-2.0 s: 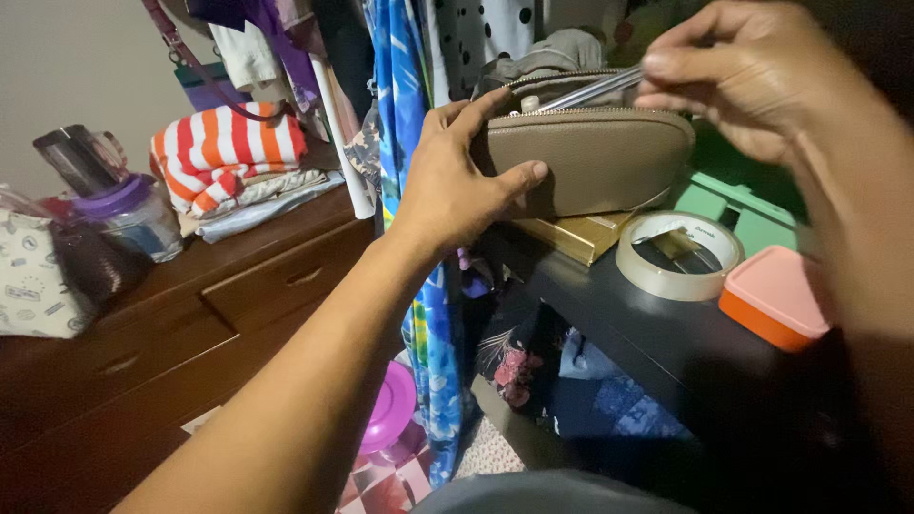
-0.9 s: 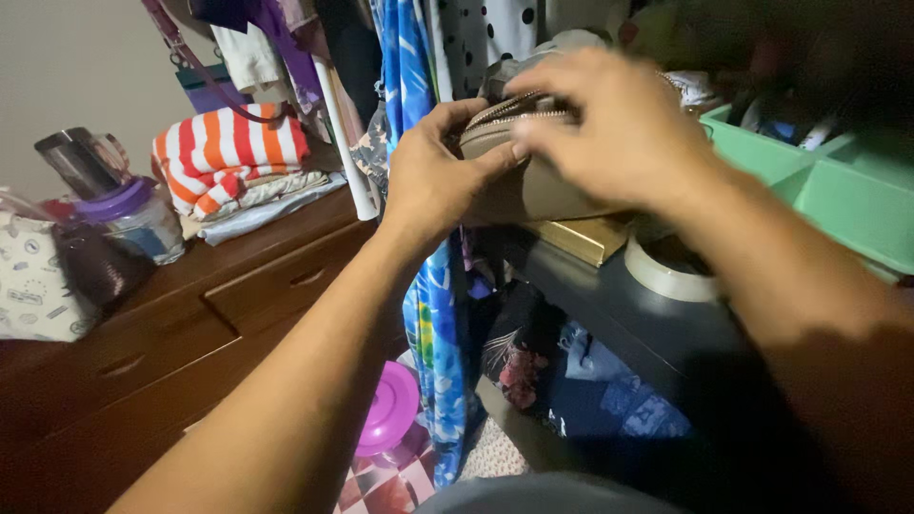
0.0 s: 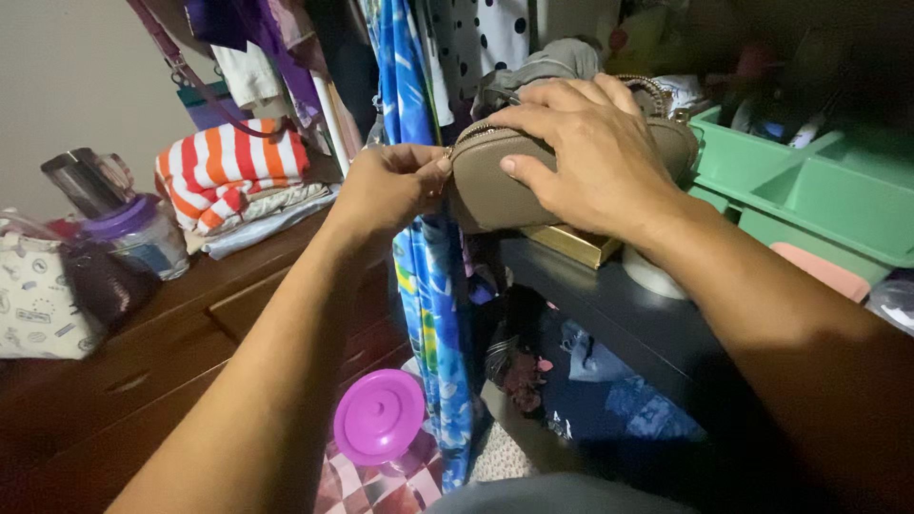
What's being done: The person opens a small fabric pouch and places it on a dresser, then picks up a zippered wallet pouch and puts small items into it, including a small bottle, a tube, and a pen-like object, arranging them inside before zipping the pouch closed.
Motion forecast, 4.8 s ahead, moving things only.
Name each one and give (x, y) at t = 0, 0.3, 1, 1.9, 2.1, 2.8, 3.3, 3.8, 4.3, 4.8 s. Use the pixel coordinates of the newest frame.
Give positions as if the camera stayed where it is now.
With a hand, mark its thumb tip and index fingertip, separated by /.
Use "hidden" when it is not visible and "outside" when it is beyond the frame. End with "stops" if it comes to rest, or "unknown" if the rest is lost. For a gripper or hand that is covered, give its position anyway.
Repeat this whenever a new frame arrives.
taupe zippered pouch: (564, 171) (565, 170) (581, 172) (593, 175) (597, 172) (597, 162) stops
white marker with black cap: (807, 133) (807, 133) (807, 133) (807, 133) (807, 133) (807, 133) (807, 133) (722, 96) (651, 65) (621, 69)
left hand: (447, 160)/(457, 165) (445, 149)/(433, 173) (490, 113)/(471, 125) (535, 211)/(523, 140) (548, 188)/(525, 131) (563, 174)/(523, 114) (566, 176)/(526, 121) (563, 176)/(522, 119) stops
right hand: (508, 165)/(499, 119) (501, 156)/(497, 102) (494, 149)/(504, 117) (501, 126)/(516, 130) (501, 122)/(518, 125) (749, 19)/(756, 25) (743, 29)/(751, 36) (759, 11)/(767, 14) (717, 9)/outside (686, 16)/(704, 2)

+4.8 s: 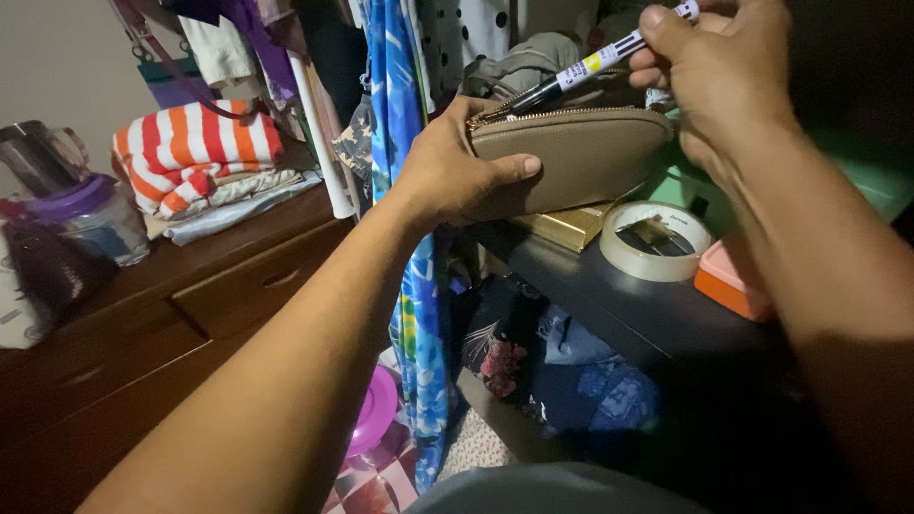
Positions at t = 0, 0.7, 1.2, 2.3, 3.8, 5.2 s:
white marker with black cap: (593, 64) (565, 112) (567, 117) (609, 88) stops
left hand: (536, 169)/(496, 111) (538, 187)/(510, 96) (542, 189)/(514, 104) (522, 179)/(501, 113) (529, 178)/(504, 130) (541, 166)/(516, 104)
right hand: (652, 16)/(669, 3) (607, 101)/(618, 94) (603, 118)/(609, 103) (469, 136)/(498, 129) (467, 114)/(474, 96) (512, 93)/(532, 72)

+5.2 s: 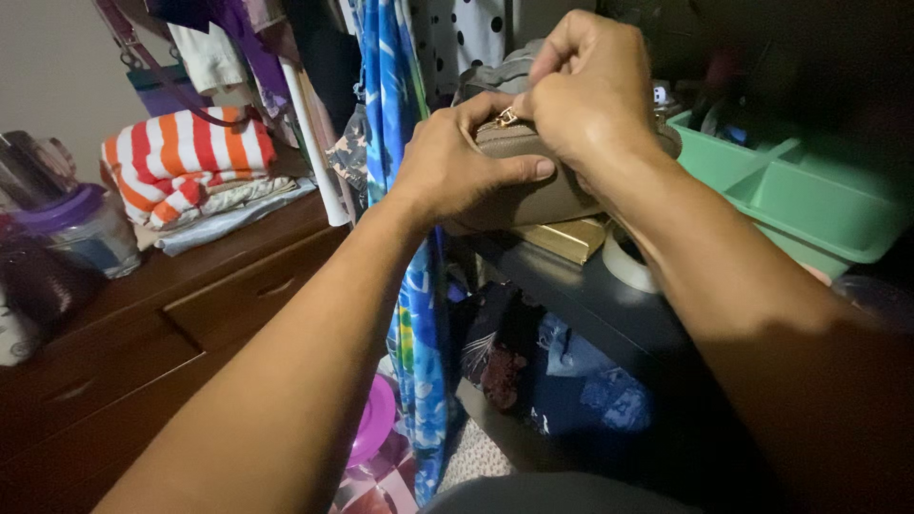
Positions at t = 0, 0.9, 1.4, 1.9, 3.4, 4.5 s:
white marker with black cap: (658, 96) hidden hidden hidden (564, 104) (615, 118)
left hand: (547, 175)/(522, 110) (565, 187)/(526, 108) (576, 171)/(547, 118) (554, 178)/(525, 118) (550, 171)/(515, 110) (542, 185)/(530, 128)
right hand: (519, 99)/(540, 79) (522, 116)/(528, 90) (525, 114)/(535, 103) (505, 122)/(521, 101) (618, 90)/(632, 72) (680, 74)/(680, 72)

